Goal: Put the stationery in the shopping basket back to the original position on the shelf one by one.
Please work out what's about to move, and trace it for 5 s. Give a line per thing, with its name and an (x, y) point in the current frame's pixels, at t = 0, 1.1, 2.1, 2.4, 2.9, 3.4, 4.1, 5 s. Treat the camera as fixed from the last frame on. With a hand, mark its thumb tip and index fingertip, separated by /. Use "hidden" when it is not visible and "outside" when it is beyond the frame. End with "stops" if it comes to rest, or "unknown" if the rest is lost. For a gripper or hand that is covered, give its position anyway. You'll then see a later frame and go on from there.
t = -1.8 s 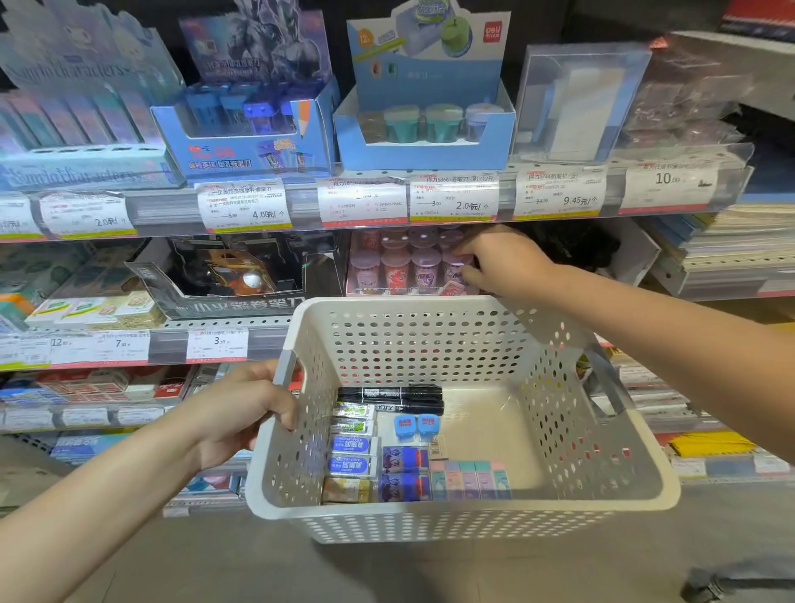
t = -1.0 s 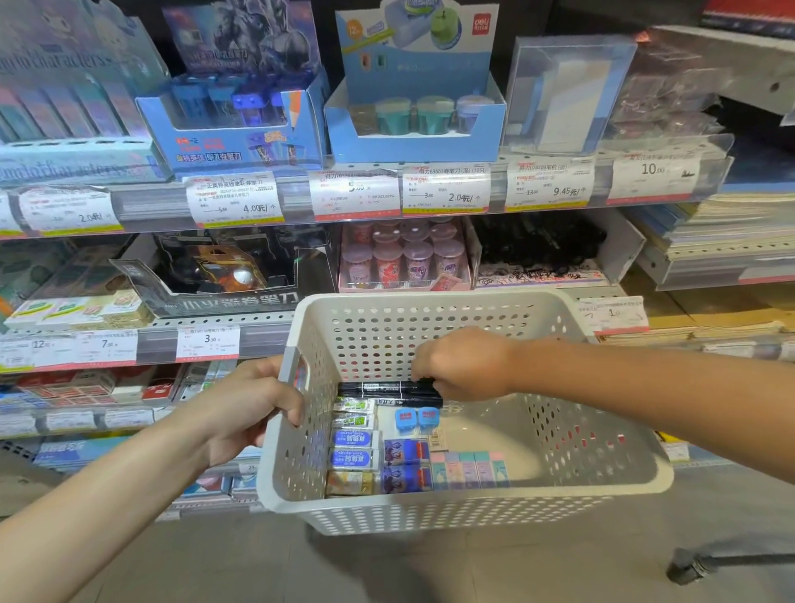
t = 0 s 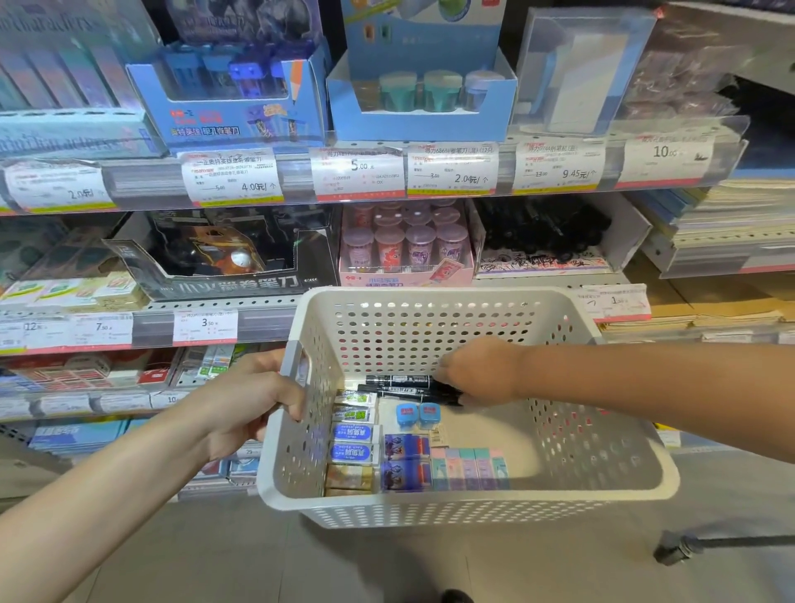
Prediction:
white perforated shopping basket: (462, 408) (466, 409) (478, 412) (497, 411) (536, 392) (537, 386) (528, 388) (467, 423)
bunch of black markers: (411, 389) (441, 393) (500, 331) (544, 274) (539, 222) (500, 227) (504, 224) hidden
small blue pencil sharpener: (407, 414) (407, 414) (407, 414) (407, 414) (407, 414) (407, 414) (407, 414) (393, 428)
left hand: (297, 418)/(329, 381) (301, 421)/(336, 383) (312, 410)/(326, 380) (334, 406)/(355, 380) (390, 412)/(398, 377) (400, 412)/(410, 367) (372, 416)/(387, 372) (276, 437)/(316, 392)
right hand: (453, 397)/(451, 381) (476, 387)/(470, 382) (511, 355)/(533, 365) (553, 305)/(573, 315) (545, 208)/(553, 190) (506, 221)/(512, 195) (507, 223)/(515, 207) (395, 429)/(400, 396)

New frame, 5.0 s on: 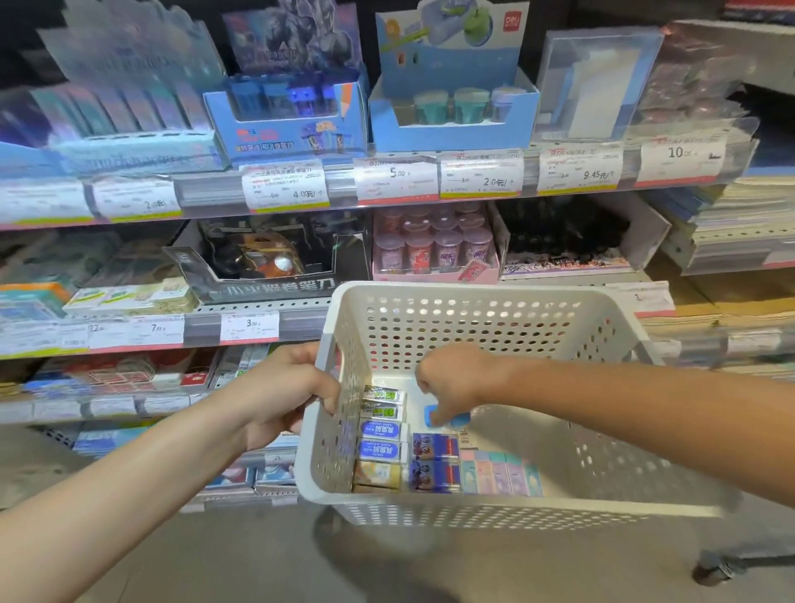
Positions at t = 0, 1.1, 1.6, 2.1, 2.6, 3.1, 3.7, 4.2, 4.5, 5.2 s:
white perforated shopping basket: (503, 404) (412, 380) (305, 331) (302, 330) (305, 315) (308, 316) (300, 322) (292, 321) (293, 319) (300, 325)
small blue pencil sharpener: (431, 414) (349, 251) (314, 98) (305, 106) (291, 107) (269, 102) stops
small blue pencil sharpener: (460, 419) (460, 419) (460, 419) (460, 419) (460, 419) (460, 419) (356, 261) (308, 107) (293, 111) (246, 105)
left hand: (330, 414)/(359, 379) (208, 411)/(252, 377) (81, 323)/(161, 299) (85, 322)/(170, 300) (84, 316)/(164, 292) (88, 316)/(168, 296) (76, 326)/(152, 304) (57, 338)/(140, 312) (70, 333)/(145, 304) (77, 361)/(140, 321)
right hand: (429, 420)/(432, 391) (318, 255)/(313, 259) (250, 84)/(269, 64) (258, 93)/(265, 76) (302, 73)/(275, 79) (263, 317)/(267, 305) (242, 238)/(238, 239) (235, 77)/(229, 59) (235, 92)/(234, 76) (247, 109)/(223, 96)

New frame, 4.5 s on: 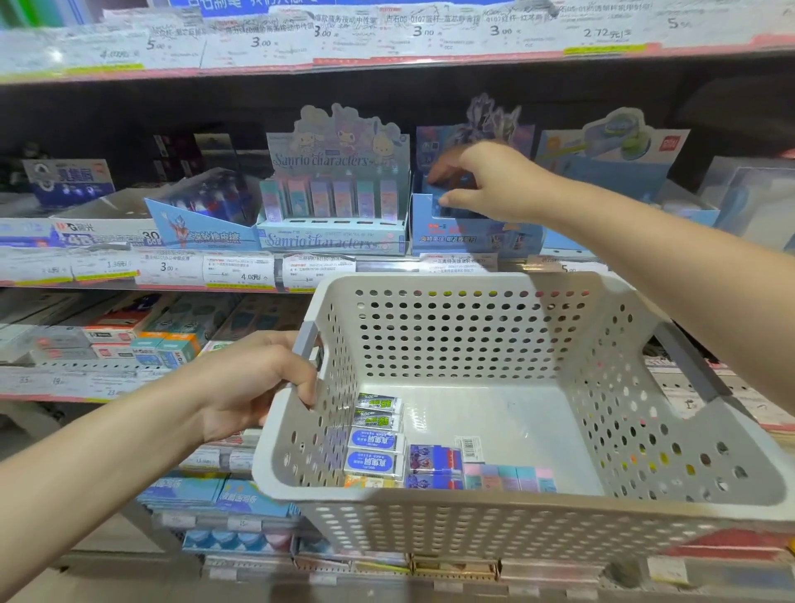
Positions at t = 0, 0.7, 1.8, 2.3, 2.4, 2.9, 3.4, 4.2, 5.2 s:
white perforated shopping basket: (507, 415) (515, 423) (325, 426) (281, 439) (277, 432) (287, 402) (296, 393) (311, 397) (305, 396)
teal and pink stick eraser: (472, 476) (472, 476) (472, 476) (262, 491) (254, 447) (293, 194) (292, 187) (296, 197) (296, 197)
left hand: (305, 412)/(344, 381) (316, 443)/(351, 400) (130, 415)/(208, 381) (86, 423)/(179, 385) (79, 413)/(177, 380) (93, 398)/(171, 370) (99, 390)/(176, 364) (122, 387)/(188, 364) (119, 395)/(181, 368)
right hand: (436, 192)/(428, 177) (471, 214)/(442, 199) (350, 481)/(359, 485) (281, 475)/(278, 462) (276, 420)/(273, 406) (296, 177)/(293, 162) (296, 170)/(288, 156) (309, 224)/(288, 219) (322, 469)/(337, 451)

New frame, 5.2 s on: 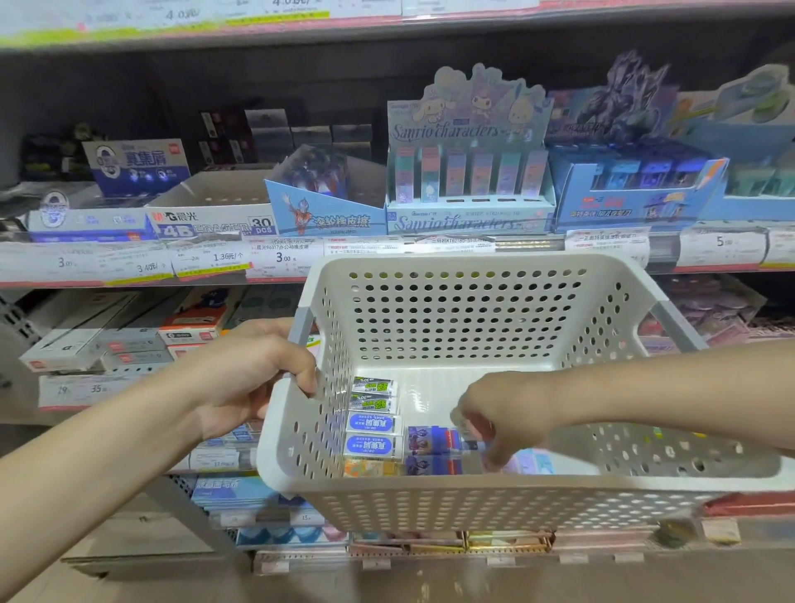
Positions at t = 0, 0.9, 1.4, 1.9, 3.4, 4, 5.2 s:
pink and blue stick eraser: (493, 461) (465, 158) (459, 162) (456, 176) stops
purple and teal stick eraser: (513, 464) (513, 464) (513, 464) (513, 464) (479, 396) (493, 159) (486, 176)
left hand: (307, 404)/(339, 368) (299, 387)/(332, 363) (304, 385)/(346, 358) (306, 390)/(342, 357) (303, 399)/(338, 366) (307, 395)/(332, 364) (314, 390)/(342, 362)
right hand: (483, 464)/(490, 445) (473, 135)/(459, 116) (462, 137)/(451, 122) (513, 169)/(455, 151) (479, 376)/(478, 364) (497, 129)/(482, 113) (505, 351)/(491, 373)

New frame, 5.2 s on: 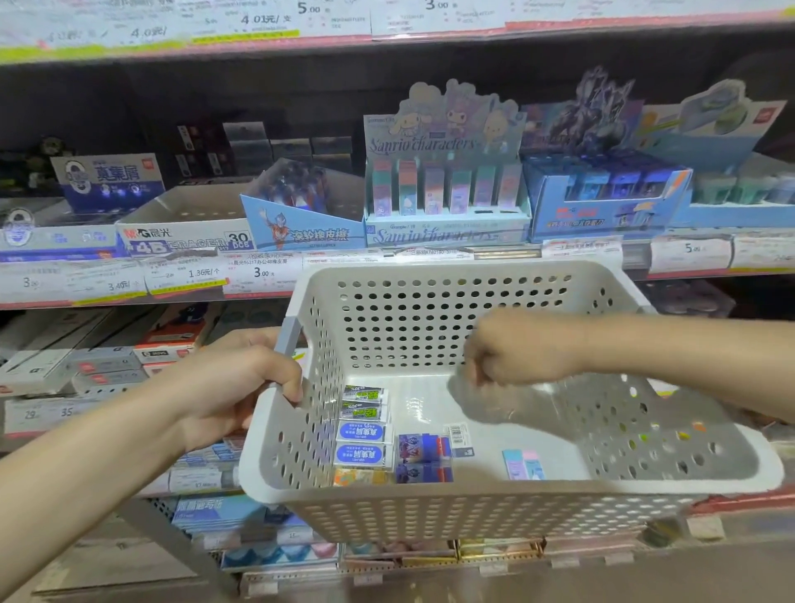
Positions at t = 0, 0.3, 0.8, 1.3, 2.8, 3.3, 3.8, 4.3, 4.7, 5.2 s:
purple and teal stick eraser: (514, 465) (514, 465) (512, 484) (474, 266) (488, 188) stops
blue and pink stick eraser: (533, 465) (533, 465) (533, 465) (533, 465) (533, 465) (533, 465) (558, 480) (532, 233) (521, 173) (522, 177)
left hand: (292, 409)/(322, 377) (298, 419)/(326, 379) (292, 418)/(324, 385) (285, 424)/(323, 385) (299, 415)/(323, 382) (305, 418)/(335, 383) (304, 425)/(333, 390) (301, 422)/(333, 388) (305, 417)/(332, 384) (294, 430)/(333, 392)
right hand: (486, 361)/(473, 384) (534, 443)/(525, 446) (512, 479)/(510, 467) (473, 256)/(472, 242) (507, 351)/(494, 380) unknown

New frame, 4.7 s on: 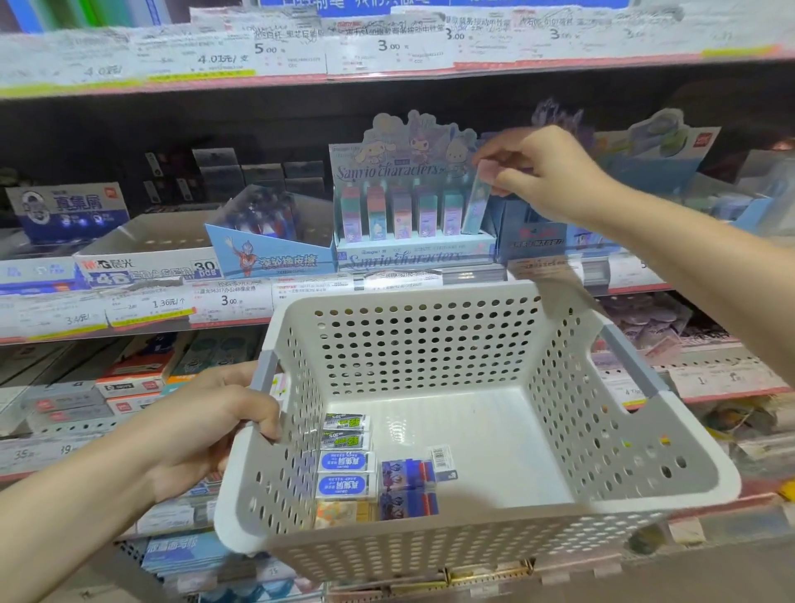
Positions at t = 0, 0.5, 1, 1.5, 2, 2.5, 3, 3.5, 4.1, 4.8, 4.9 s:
white perforated shopping basket: (457, 426) (453, 432) (464, 429) (471, 429) (482, 425) (456, 443) (340, 488) (280, 496) (310, 441) (308, 433) (314, 430)
dark blue cartoon eraser: (407, 474) (407, 474) (407, 474) (407, 474) (407, 474) (386, 498) (243, 483) (263, 223) (263, 227) (279, 227) (274, 227)
left hand: (270, 451)/(303, 413) (260, 465)/(302, 421) (267, 461)/(304, 418) (277, 462)/(308, 417) (292, 463)/(326, 422) (253, 482)/(292, 437) (99, 516)/(168, 461) (30, 526)/(112, 473) (64, 485)/(153, 423) (69, 478)/(160, 418) (72, 477)/(162, 418)
right hand: (483, 167)/(470, 163) (485, 174)/(466, 166) (502, 204)/(470, 193) (416, 331)/(406, 350) (415, 490)/(424, 462) (401, 510)/(405, 475) (317, 464)/(317, 464) (283, 213)/(290, 214) (285, 225)/(287, 225) (282, 229)/(287, 201) (277, 229)/(279, 199)

